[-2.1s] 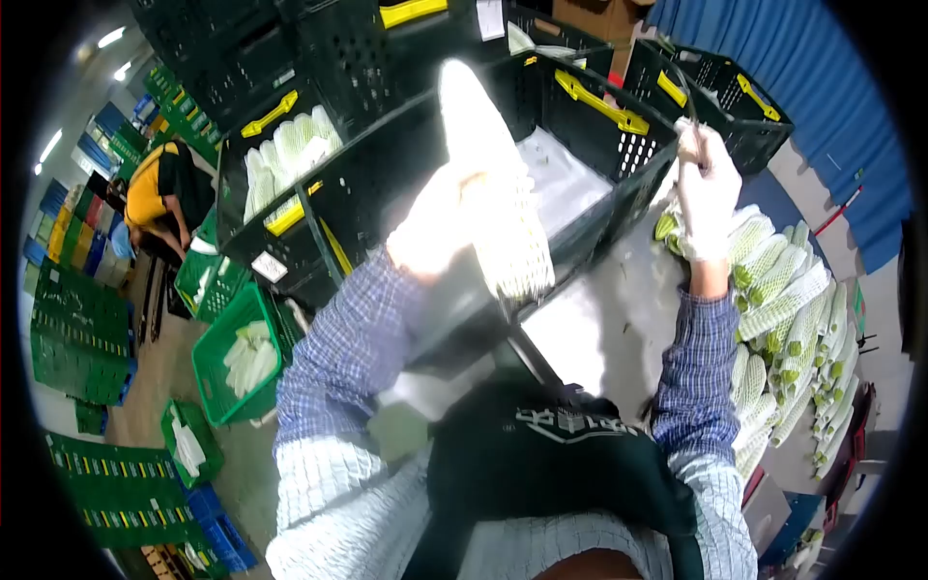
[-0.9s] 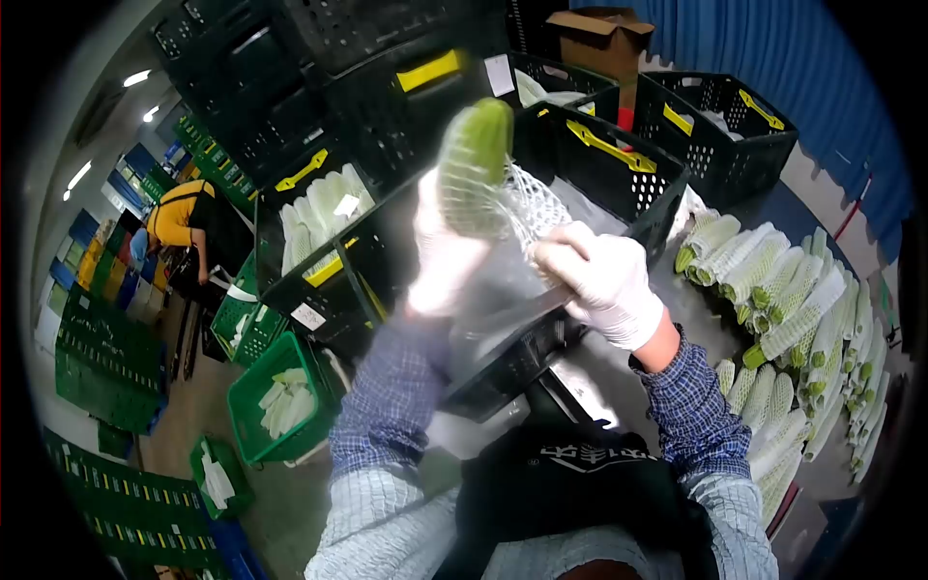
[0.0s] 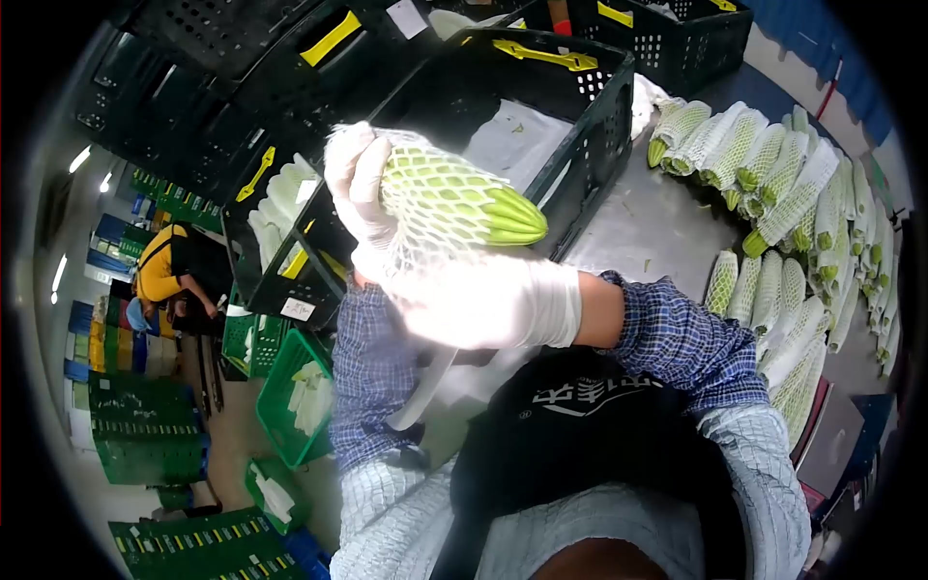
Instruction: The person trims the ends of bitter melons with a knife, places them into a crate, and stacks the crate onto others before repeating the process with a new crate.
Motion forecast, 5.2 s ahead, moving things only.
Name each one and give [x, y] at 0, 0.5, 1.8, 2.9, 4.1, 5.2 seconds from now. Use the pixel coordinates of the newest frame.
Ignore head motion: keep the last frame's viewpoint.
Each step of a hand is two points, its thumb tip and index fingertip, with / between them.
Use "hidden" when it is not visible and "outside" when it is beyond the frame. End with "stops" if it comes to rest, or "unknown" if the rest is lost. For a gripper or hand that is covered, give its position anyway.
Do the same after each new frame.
curved knife: [431, 380] [556, 186] hidden hidden [565, 50] [474, 252]
bitter melon in foam net: [442, 191] [342, 165] hidden hidden hidden hidden
bitter melon in foam net: hidden hidden hidden [512, 282] [510, 80] [527, 172]
left hand: [416, 164]/[379, 142] [297, 149]/[358, 116] [399, 151]/[405, 146] [492, 322]/[494, 318] [495, 209]/[497, 137] [421, 168]/[389, 136]
right hand: [430, 317]/[409, 303] [488, 193]/[477, 126] [848, 311]/[860, 310] [821, 290]/[828, 257] [557, 46]/outside [513, 203]/[496, 174]

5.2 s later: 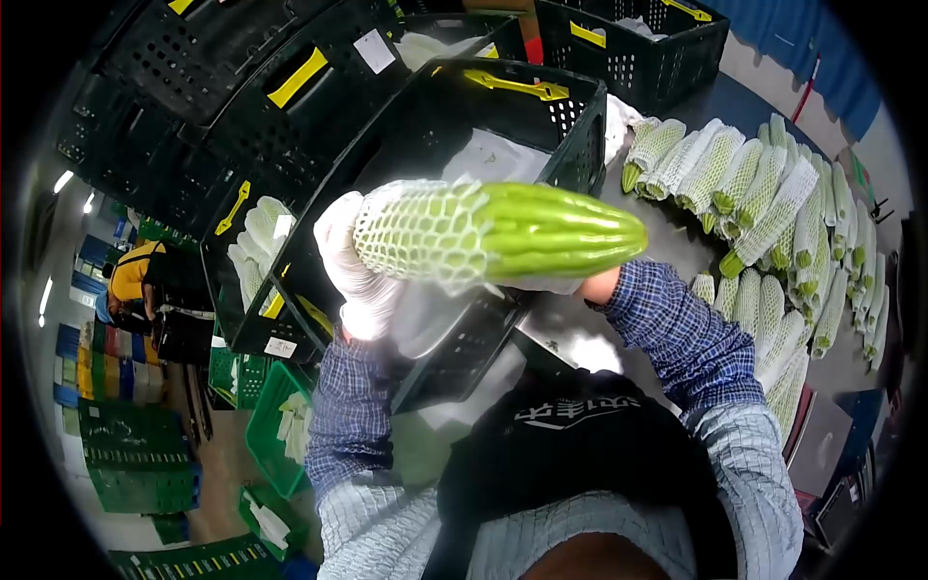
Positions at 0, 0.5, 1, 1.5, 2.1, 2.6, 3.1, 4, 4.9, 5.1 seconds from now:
curved knife: [442, 319] [522, 214] [482, 232] [446, 250] [518, 72] [548, 140] [746, 179] [837, 431] [829, 327] [801, 330]
bitter melon in foam net: [493, 232] [407, 297] [337, 190] [351, 216] [389, 230] [480, 174] [694, 191] [834, 431] hidden hidden
left hand: [387, 229]/[354, 198] [347, 201]/[374, 188] [399, 259]/[382, 180] [293, 209]/[337, 181] [336, 203]/[372, 187] [341, 217]/[448, 178] [407, 236]/[462, 199] [438, 170]/[448, 158] [479, 140]/[488, 140] [473, 143]/[475, 146]
right hand: [479, 267]/[461, 240] [452, 281]/[438, 273] [383, 69]/[385, 38] [479, 213]/[431, 182] [526, 98]/[523, 75] [506, 219]/[487, 161] [731, 217]/[701, 193] [822, 441]/[838, 445] [833, 355]/[846, 320] [794, 322]/[793, 291]

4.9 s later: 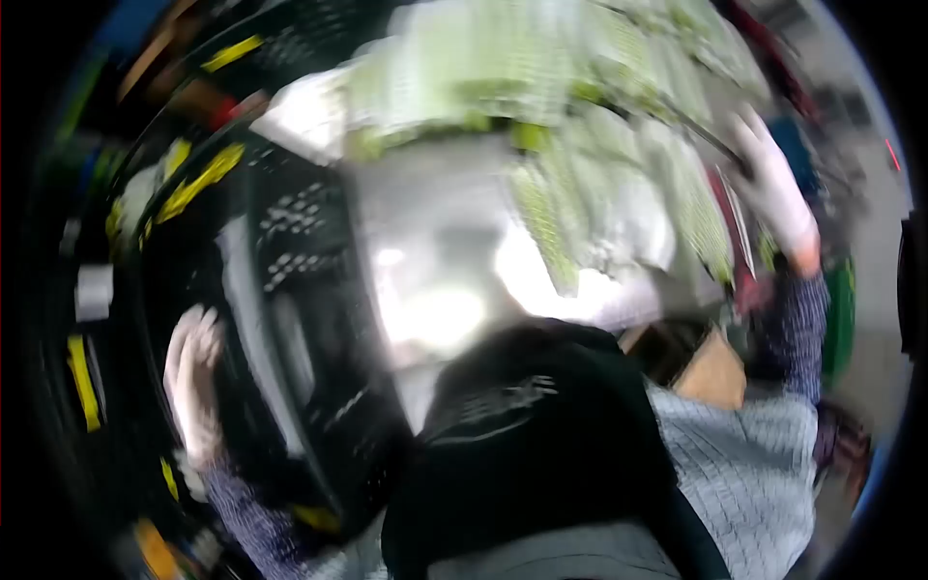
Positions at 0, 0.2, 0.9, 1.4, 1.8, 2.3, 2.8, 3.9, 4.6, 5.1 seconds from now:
curved knife: [708, 136] [663, 186] [530, 173] [473, 182] [175, 305] [245, 484] [137, 346] [323, 510] [452, 325] [805, 318]
bitter melon in foam net: hidden hidden [328, 258] [206, 326] [138, 459] [181, 453] [224, 457] [211, 527] [258, 353] [568, 280]
left hand: [187, 336]/[197, 310] [195, 318]/[203, 305] [340, 272]/[325, 261] [213, 358]/[212, 307] [133, 488]/[132, 411] [150, 493]/[147, 441] [185, 475]/[186, 443] outside/[200, 531] [372, 522]/[271, 410] [483, 284]/[470, 241]
right hand: [732, 165]/[726, 117] [655, 174]/[630, 137] [546, 171]/[518, 147] [521, 190]/[494, 162] [231, 344]/[208, 329] [230, 439]/[175, 468] [146, 376]/[115, 364] [349, 502]/[266, 475] [427, 384]/[380, 290] [713, 308]/[705, 254]

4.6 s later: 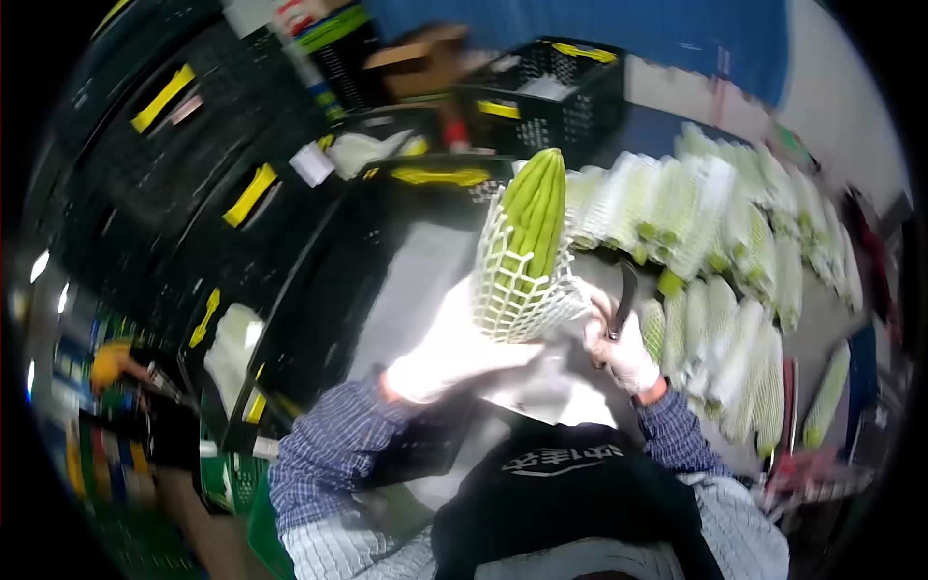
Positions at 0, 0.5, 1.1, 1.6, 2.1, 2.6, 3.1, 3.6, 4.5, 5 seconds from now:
curved knife: [624, 300] [792, 343] [783, 359] [640, 326] hidden hidden hidden hidden [597, 340] [597, 340]
bitter melon in foam net: [525, 249] [683, 304] [675, 310] [666, 288] [790, 319] hidden hidden hidden hidden hidden
left hand: [542, 354]/[533, 264] [633, 309]/[643, 273] [628, 298]/[645, 256] [642, 267]/[647, 289] [630, 314]/[638, 302] [607, 312]/[615, 293] [287, 381]/[271, 373] unknown
right hand: [580, 344]/[576, 286] [751, 333]/[750, 308] [730, 333]/[730, 310] [641, 364]/[666, 325] [786, 338]/[790, 325] [785, 267]/[796, 260] [711, 318]/[703, 297] unknown

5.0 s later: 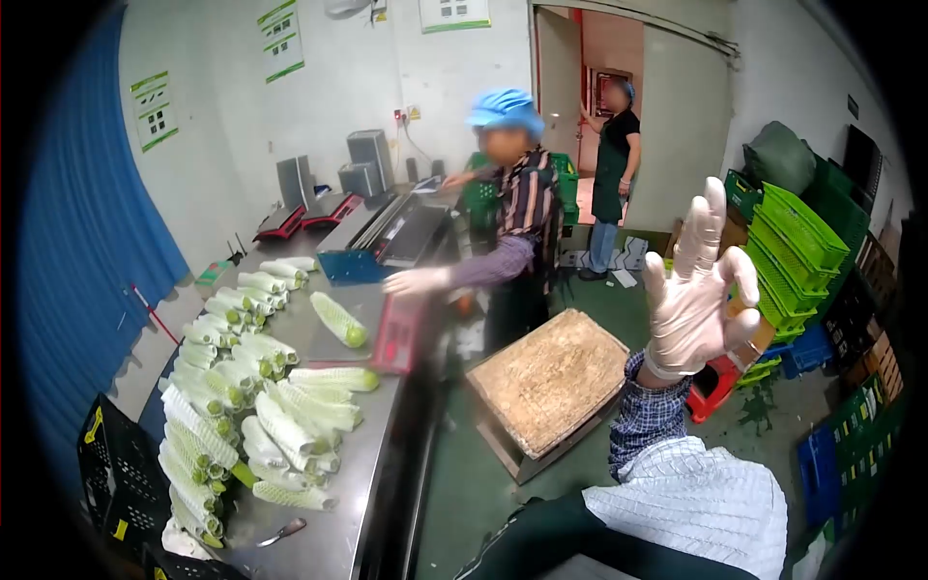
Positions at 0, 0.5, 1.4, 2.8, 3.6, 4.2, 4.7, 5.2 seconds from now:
left hand: [336, 539]/[306, 530] [401, 516]/[364, 509] unknown
right hand: [758, 321]/[751, 309] [697, 276]/[687, 272] unknown

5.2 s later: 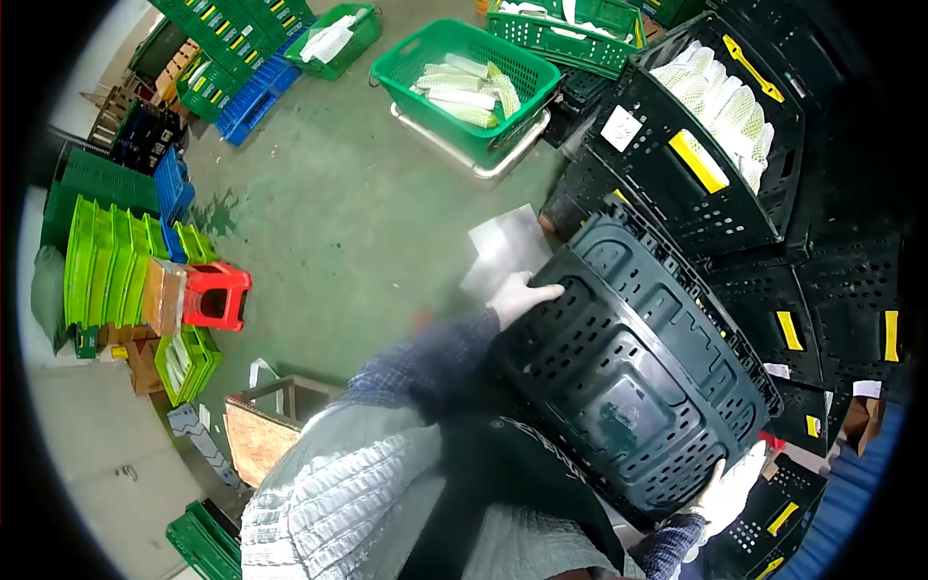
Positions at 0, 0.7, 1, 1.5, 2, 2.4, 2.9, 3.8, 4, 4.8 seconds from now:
black folding crate with yellow handles: [635, 370] [444, 212] [384, 170] [358, 110] [357, 84] [370, 103] [402, 87] [418, 60] [400, 43] outside
left hand: [560, 289]/[548, 285] [310, 190]/[323, 189] [274, 189]/[285, 195] [264, 130]/[272, 144] [280, 91]/[284, 105] [298, 95]/[301, 111] [327, 60]/[326, 73] [367, 16]/[361, 26] [355, 1]/[351, 11] outside
right hand: [740, 470]/[756, 455] [591, 267]/[603, 263] [492, 120]/[507, 125] [439, 48]/[449, 56] [415, 35]/[424, 40] [426, 53]/[439, 66] [461, 59]/[475, 78] [482, 61]/[491, 83] [448, 41]/[462, 61] outside

